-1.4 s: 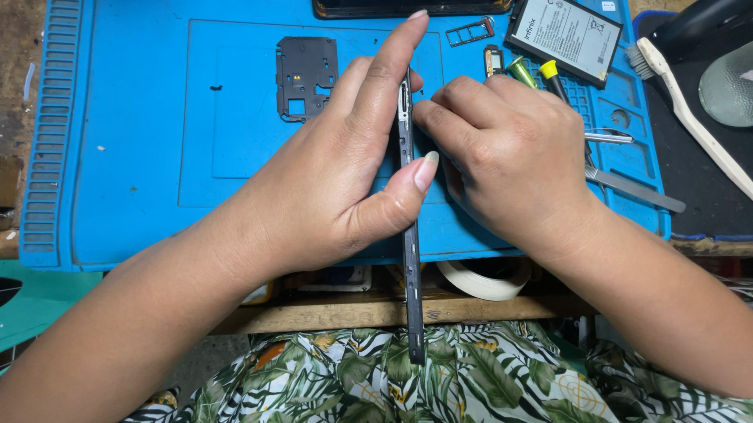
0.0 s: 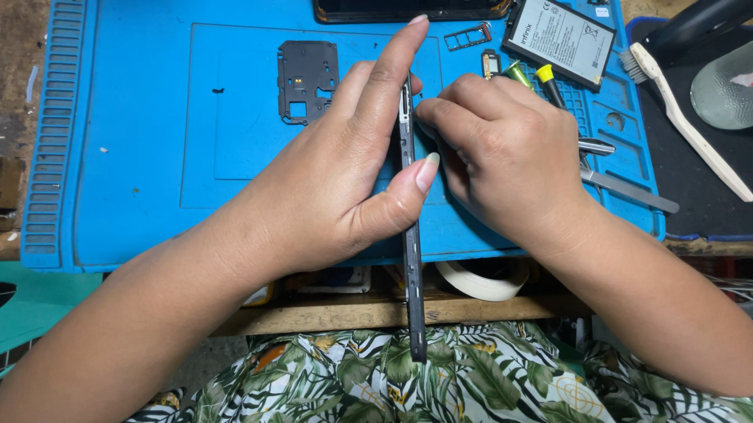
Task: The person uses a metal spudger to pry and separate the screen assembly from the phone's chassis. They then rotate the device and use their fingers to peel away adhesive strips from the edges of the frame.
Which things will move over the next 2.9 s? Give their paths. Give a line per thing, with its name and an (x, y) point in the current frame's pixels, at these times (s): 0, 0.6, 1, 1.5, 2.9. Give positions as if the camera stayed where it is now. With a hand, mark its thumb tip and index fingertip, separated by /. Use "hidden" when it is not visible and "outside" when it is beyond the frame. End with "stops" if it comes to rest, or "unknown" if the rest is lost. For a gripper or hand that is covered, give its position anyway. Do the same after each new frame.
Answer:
right hand: (438, 141)/(429, 121) (444, 147)/(424, 120) (441, 145)/(423, 116) (443, 143)/(427, 117) (457, 129)/(445, 110)

